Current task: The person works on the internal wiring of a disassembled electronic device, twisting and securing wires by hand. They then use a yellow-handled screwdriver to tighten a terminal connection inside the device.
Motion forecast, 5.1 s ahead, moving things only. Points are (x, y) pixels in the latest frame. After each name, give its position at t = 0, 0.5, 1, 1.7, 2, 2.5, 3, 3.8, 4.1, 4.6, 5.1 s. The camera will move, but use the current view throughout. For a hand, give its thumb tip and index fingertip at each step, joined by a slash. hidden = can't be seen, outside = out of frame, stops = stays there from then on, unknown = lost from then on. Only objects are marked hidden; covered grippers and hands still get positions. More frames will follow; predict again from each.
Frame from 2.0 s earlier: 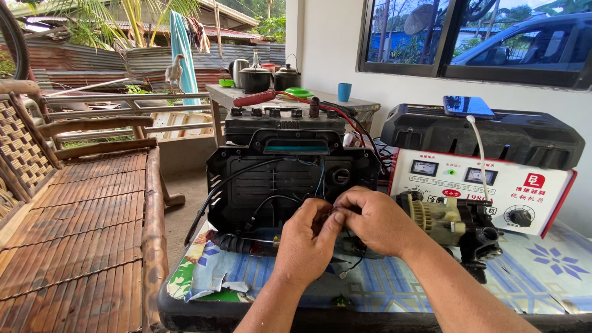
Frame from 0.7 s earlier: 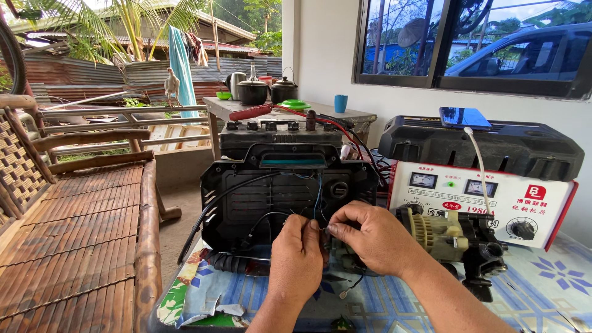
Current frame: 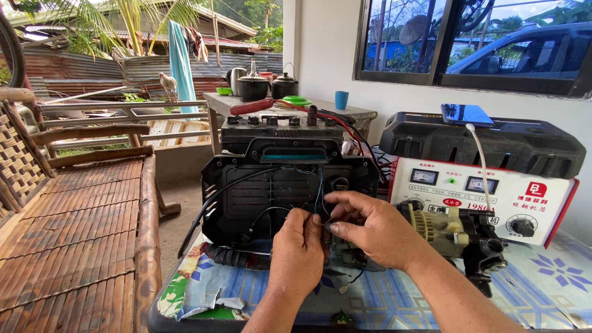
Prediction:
left hand: (319, 216)/(321, 230) (318, 216)/(320, 231) (330, 229)/(330, 227) (326, 225)/(330, 227) (326, 227)/(329, 227) (324, 227)/(323, 230) (323, 225)/(324, 228) (322, 223)/(323, 225) (325, 225)/(327, 228) (323, 225)/(325, 227) (315, 220)/(318, 222)
right hand: (331, 226)/(324, 205) (334, 218)/(334, 226) (336, 213)/(340, 226) (334, 222)/(334, 221) (335, 216)/(334, 221) (337, 211)/(340, 223) (339, 213)/(338, 215) (337, 216)/(337, 222) (339, 208)/(337, 222) (339, 204)/(338, 212) (337, 212)/(337, 217)

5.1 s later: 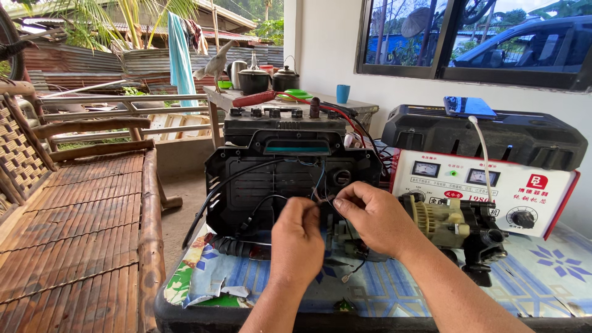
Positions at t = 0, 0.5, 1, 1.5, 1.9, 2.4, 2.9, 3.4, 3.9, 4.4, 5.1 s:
black power cord with stripped ends: (274, 195) (273, 198) (294, 202) (292, 207) (290, 205) (290, 203) (289, 204) (293, 207) (294, 207) (276, 214) (282, 210)
thin motor lead wires: (330, 203) (334, 206) (343, 201) (346, 208) (343, 206) (341, 202) (338, 211) (340, 215) (341, 210) (338, 206) (333, 211)
left hand: (316, 210)/(319, 212) (316, 213)/(319, 209) (296, 216)/(285, 188) (293, 214)/(288, 203) (289, 208)/(283, 201) (287, 204)/(283, 202) (288, 207)/(282, 200) (291, 214)/(282, 201) (305, 208)/(307, 228) (320, 212)/(317, 205) (326, 212)/(328, 217)
right hand: (338, 202)/(338, 207) (342, 205)/(341, 209) (355, 189)/(348, 198) (359, 193)/(351, 204) (356, 194)/(349, 204) (350, 191)/(344, 200) (345, 199)/(339, 208) (350, 198)/(341, 211) (348, 196)/(344, 208) (345, 195)/(341, 204) (337, 209)/(335, 214)

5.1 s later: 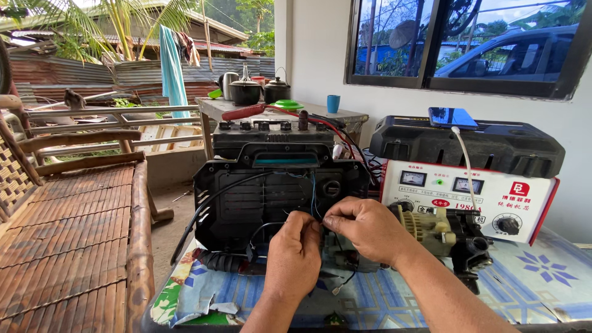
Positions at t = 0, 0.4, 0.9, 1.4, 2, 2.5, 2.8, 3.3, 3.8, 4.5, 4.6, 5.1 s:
black power cord with stripped ends: (272, 223) (289, 217) (293, 220) (291, 212) (302, 213) (300, 218) (298, 215) (288, 212) (285, 234) (288, 237) stops
thin motor lead wires: (323, 223) (322, 220) (327, 219) (331, 221) (337, 211) (340, 217) (338, 222) (332, 220) (338, 220) (334, 222) (335, 221) (331, 219)
left hand: (316, 224)/(318, 229) (286, 217)/(284, 208) (300, 223)/(292, 234) (303, 227)/(300, 213) (303, 223)/(290, 201) (303, 222)/(305, 218) (298, 215)/(305, 215) (275, 207)/(285, 207) (242, 239)/(247, 233) (267, 256)/(272, 235) (266, 255)/(271, 237) (267, 255)/(272, 223)
right hand: (327, 221)/(325, 226) (327, 219)/(327, 224) (332, 212)/(329, 220) (337, 214)/(335, 223) (343, 202)/(336, 210) (354, 199)/(343, 208) (351, 212)/(341, 213) (346, 223)/(334, 217) (351, 213)/(340, 212) (342, 214)/(339, 217) (343, 212)/(340, 216) (347, 215)/(339, 218)

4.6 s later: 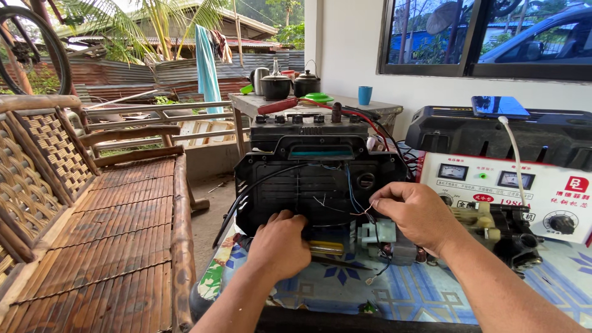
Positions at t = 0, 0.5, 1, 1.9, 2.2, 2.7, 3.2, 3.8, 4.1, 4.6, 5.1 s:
black power cord with stripped ends: (320, 225) (320, 221) (341, 210) (330, 207) (333, 219) (317, 210) (323, 210) (327, 206) (327, 211) (340, 203) (350, 207)
thin motor lead wires: (366, 211) (362, 209) (364, 209) (357, 203) (369, 210) (351, 197) (359, 198) (373, 185) (372, 185) (368, 197) (369, 204)
left hand: (297, 242)/(301, 226) (298, 242)/(303, 212) (346, 208)/(346, 198) (325, 211)/(321, 211) (342, 223)/(341, 229) (311, 202)/(310, 228) (326, 216)/(328, 228) (335, 215)/(337, 204) (333, 214)/(339, 219) (353, 229)/(347, 203) (364, 243)/(347, 198)
right hand: (375, 202)/(371, 206) (379, 205)/(371, 208) (378, 205)/(369, 203) (375, 212)/(365, 200) (375, 213)/(363, 196) (372, 215)/(357, 199) (368, 203)/(360, 209) (381, 185)/(371, 193) (381, 187)/(371, 196) (385, 185)/(371, 190) (376, 199)/(361, 193)

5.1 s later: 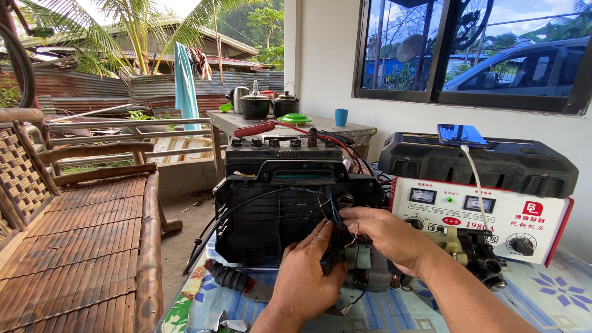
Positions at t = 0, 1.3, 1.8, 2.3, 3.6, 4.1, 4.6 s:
black power cord with stripped ends: (327, 231) (315, 233) (305, 226) (298, 225) (311, 240) (336, 213) (333, 216)
thin motor lead wires: (346, 228) (338, 220) (335, 220) (334, 222) (350, 201) (346, 201) (348, 208)
left hand: (341, 269)/(325, 222) (313, 238)/(318, 243) (304, 232)/(310, 241) (295, 230)/(303, 243) (309, 241)/(292, 230) (347, 215)/(342, 210) (339, 222)/(342, 227)
right hand: (352, 223)/(339, 216) (352, 233)/(340, 226) (345, 228)/(338, 226) (338, 233)/(342, 238) (352, 213)/(345, 216) (349, 220)/(345, 217) (355, 219)/(353, 199)

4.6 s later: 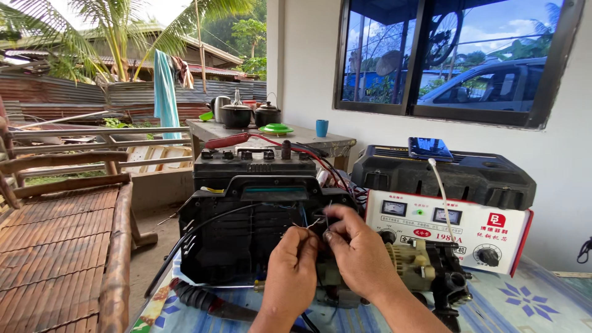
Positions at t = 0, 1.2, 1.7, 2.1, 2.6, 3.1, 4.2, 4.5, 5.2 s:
thin motor lead wires: (323, 225) (313, 229) stops
right hand: (330, 236)/(328, 215) (322, 244)/(317, 243) (319, 235)/(318, 209) (322, 236)/(315, 234) (324, 235)/(317, 237) (322, 239)/(318, 240) (324, 238)/(322, 240) (324, 236)/(323, 238) (323, 238)/(318, 231)

